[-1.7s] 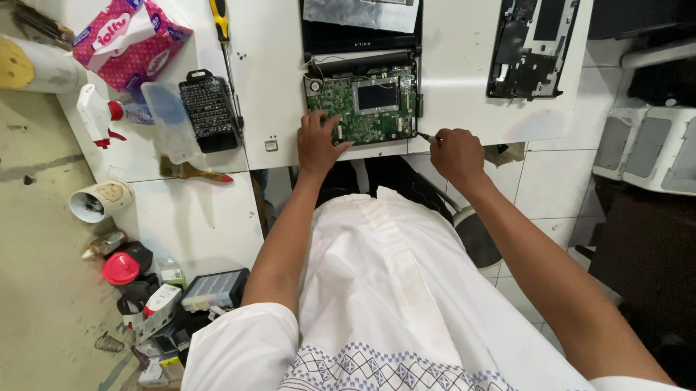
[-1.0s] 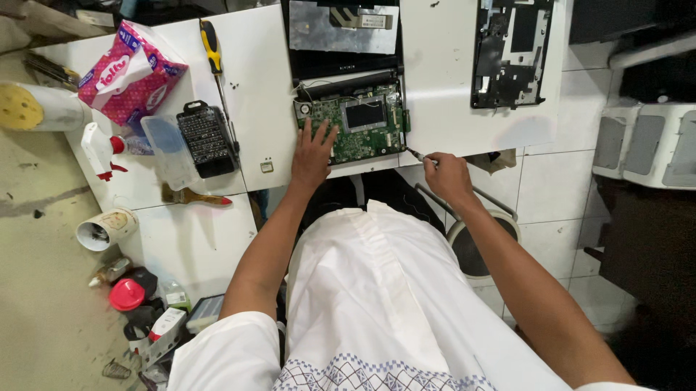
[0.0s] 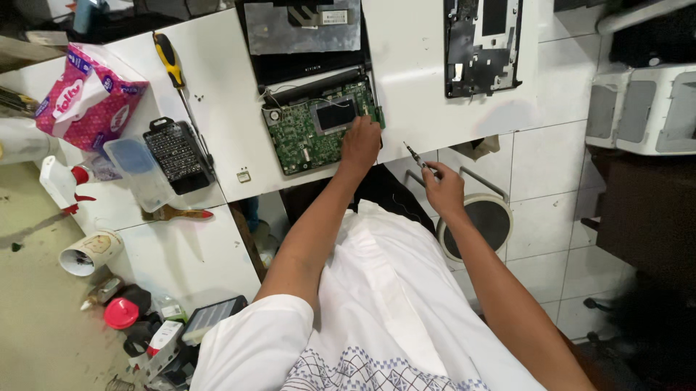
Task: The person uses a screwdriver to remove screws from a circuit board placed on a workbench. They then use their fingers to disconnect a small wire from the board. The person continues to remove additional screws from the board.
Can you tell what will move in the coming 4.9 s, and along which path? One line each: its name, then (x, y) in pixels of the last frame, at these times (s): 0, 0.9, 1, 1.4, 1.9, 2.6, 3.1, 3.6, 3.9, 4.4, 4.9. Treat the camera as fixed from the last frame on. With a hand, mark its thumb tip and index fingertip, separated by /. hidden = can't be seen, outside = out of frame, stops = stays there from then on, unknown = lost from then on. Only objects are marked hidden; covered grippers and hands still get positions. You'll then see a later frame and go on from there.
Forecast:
slim black and silver precision screwdriver: (421, 163) (412, 157) (410, 157) (414, 159) (405, 161) (406, 117) (396, 102) (392, 109) stops
yellow and black screwdriver: (173, 72) (173, 72) (173, 72) (173, 72) (173, 72) (173, 72) (173, 72) (173, 72) (168, 63) (169, 61) (399, 128)
left hand: (376, 138)/(373, 134) (371, 136)/(373, 133) (373, 136)/(372, 131) (375, 135)/(371, 130) (377, 136)/(375, 133) (337, 160)/(347, 146) (323, 179)/(330, 160) (286, 181)/(285, 166) (310, 189)/(309, 173) (312, 190)/(312, 175) (347, 159)/(347, 142)
right hand: (425, 169)/(424, 162) (417, 164)/(417, 158) (416, 165)/(414, 158) (419, 168)/(418, 160) (409, 168)/(408, 157) (410, 139)/(411, 117) (393, 130)/(400, 101) (256, 121)/(234, 109) (168, 75)/(139, 67) (148, 56)/(145, 53) (397, 144)/(398, 132)

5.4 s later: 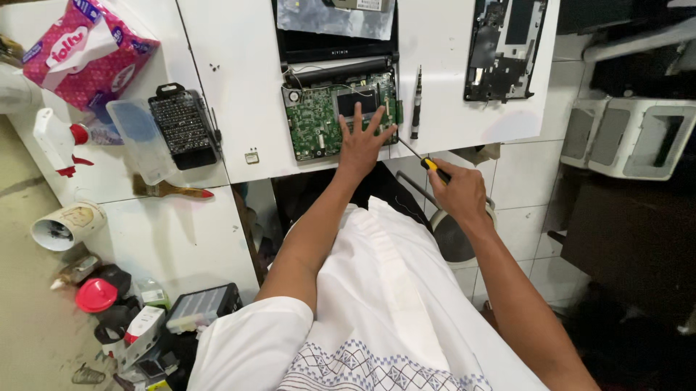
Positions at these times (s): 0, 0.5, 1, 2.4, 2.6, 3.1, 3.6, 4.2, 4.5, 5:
yellow and black screwdriver: (431, 165) (430, 161) (423, 155) (428, 139) (424, 138) (431, 141) (430, 114) (308, 117) (263, 94) (254, 102)
left hand: (372, 144)/(394, 127) (374, 142)/(394, 127) (377, 141)/(394, 127) (379, 138)/(395, 127) (379, 138)/(395, 128) (378, 139)/(395, 128) (388, 133)/(388, 123) (306, 157)/(305, 144) (306, 183)/(310, 166) (313, 175)/(313, 160)
right hand: (432, 174)/(435, 162) (431, 168)/(434, 157) (422, 160)/(426, 156) (430, 131)/(455, 153) (424, 141)/(435, 139) (430, 147)/(440, 139) (434, 131)/(435, 114) (304, 131)/(314, 116) (258, 109)/(269, 92) (245, 110)/(265, 90)

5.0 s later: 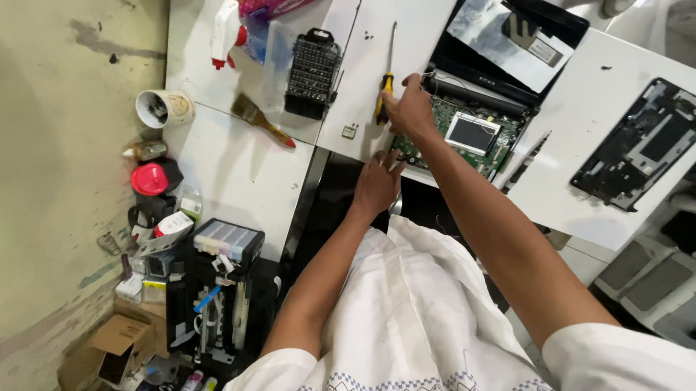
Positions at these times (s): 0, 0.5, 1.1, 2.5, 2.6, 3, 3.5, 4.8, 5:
slim black and silver precision screwdriver: (525, 164) (525, 164) (542, 192) (514, 198) (510, 192) (500, 186) (507, 186) (512, 190) (506, 187)
left hand: (396, 178)/(404, 165) (453, 181)/(475, 169) (466, 174)/(480, 165) (465, 172)/(497, 165) (466, 173)/(497, 166) (471, 170)/(493, 164) (465, 168)/(490, 160) (453, 172)/(482, 163) (454, 171)/(482, 163)
right hand: (380, 92)/(406, 84) (533, 181)/(542, 180) (537, 204)/(536, 197) (512, 208)/(510, 202) (509, 200)/(507, 202) (499, 200)/(503, 201) (514, 197)/(517, 204) (517, 190)/(522, 210) (512, 198)/(511, 202)

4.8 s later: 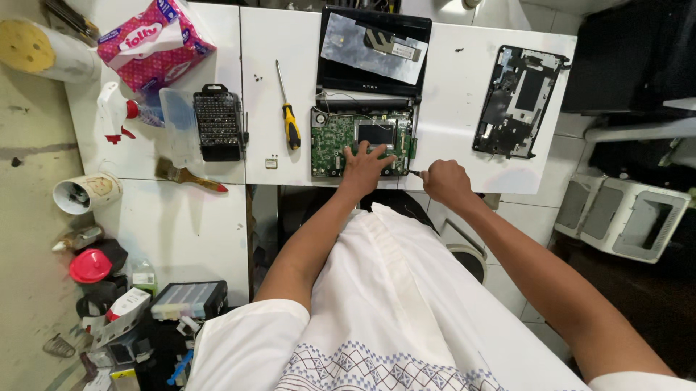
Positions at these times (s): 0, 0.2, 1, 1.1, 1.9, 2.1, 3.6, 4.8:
slim black and silver precision screwdriver: (420, 175) (414, 174) (421, 179) (420, 179) (419, 178) (413, 175) (428, 132) (420, 117)
right hand: (425, 174)/(435, 189) (423, 182)/(424, 185) (428, 181)/(427, 184) (428, 179)/(427, 183) (424, 180)/(425, 192) (423, 184)/(429, 191) (432, 139)/(429, 131) (436, 124)/(438, 125)

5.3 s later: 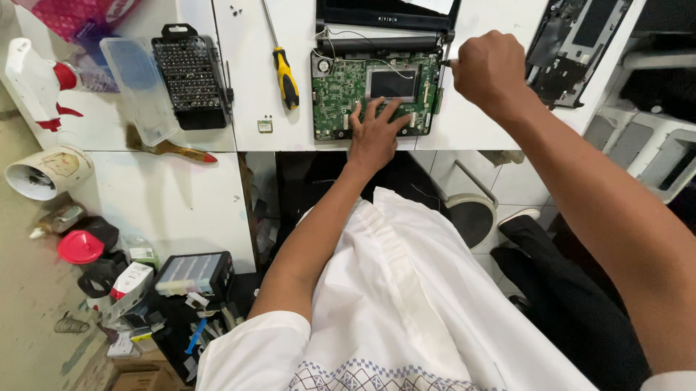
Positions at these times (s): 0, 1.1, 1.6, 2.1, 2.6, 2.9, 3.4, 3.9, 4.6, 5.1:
slim black and silver precision screwdriver: (448, 63) (449, 63) (453, 64) (455, 67) (461, 68) (465, 75) (473, 54) (487, 111) (475, 121) (478, 122)
left hand: (388, 136)/(410, 122) (385, 135)/(409, 121) (385, 135)/(409, 120) (385, 135)/(409, 120) (386, 136)/(409, 120) (385, 135)/(409, 119) (406, 129)/(407, 110) (421, 59)/(420, 66) (428, 59)/(426, 61) (424, 58)/(424, 60)
right hand: (454, 58)/(477, 73) (467, 56)/(477, 68) (462, 63)/(468, 68) (459, 67)/(467, 78) (469, 72)/(461, 66) (467, 79)/(464, 70) (474, 64)/(476, 64) (487, 124)/(488, 120) (477, 134)/(477, 130) (479, 133)/(478, 130)

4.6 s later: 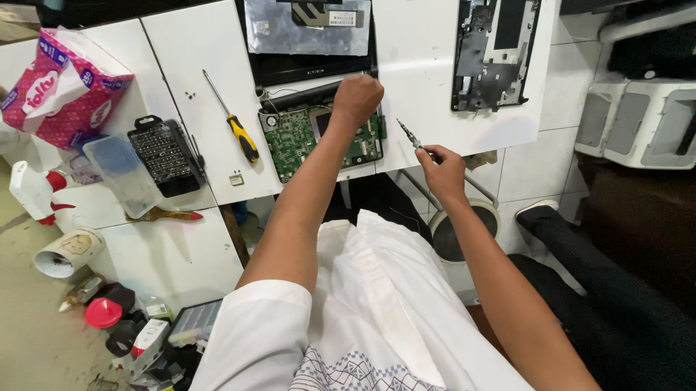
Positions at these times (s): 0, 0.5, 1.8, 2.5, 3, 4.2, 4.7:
slim black and silver precision screwdriver: (415, 141) (418, 141) (417, 140) (413, 137) (412, 122) (389, 113) (388, 110)
left hand: (369, 93)/(367, 96) (366, 93)/(367, 95) (366, 91)/(365, 99) (367, 84)/(366, 95) (364, 108)/(358, 109) (367, 128)/(361, 110) (369, 130)/(362, 111)
right hand: (419, 152)/(421, 148) (420, 151)/(422, 148) (420, 150)/(419, 152) (416, 145)/(416, 149) (417, 130)/(417, 124) (393, 120)/(393, 111) (396, 116)/(392, 112)

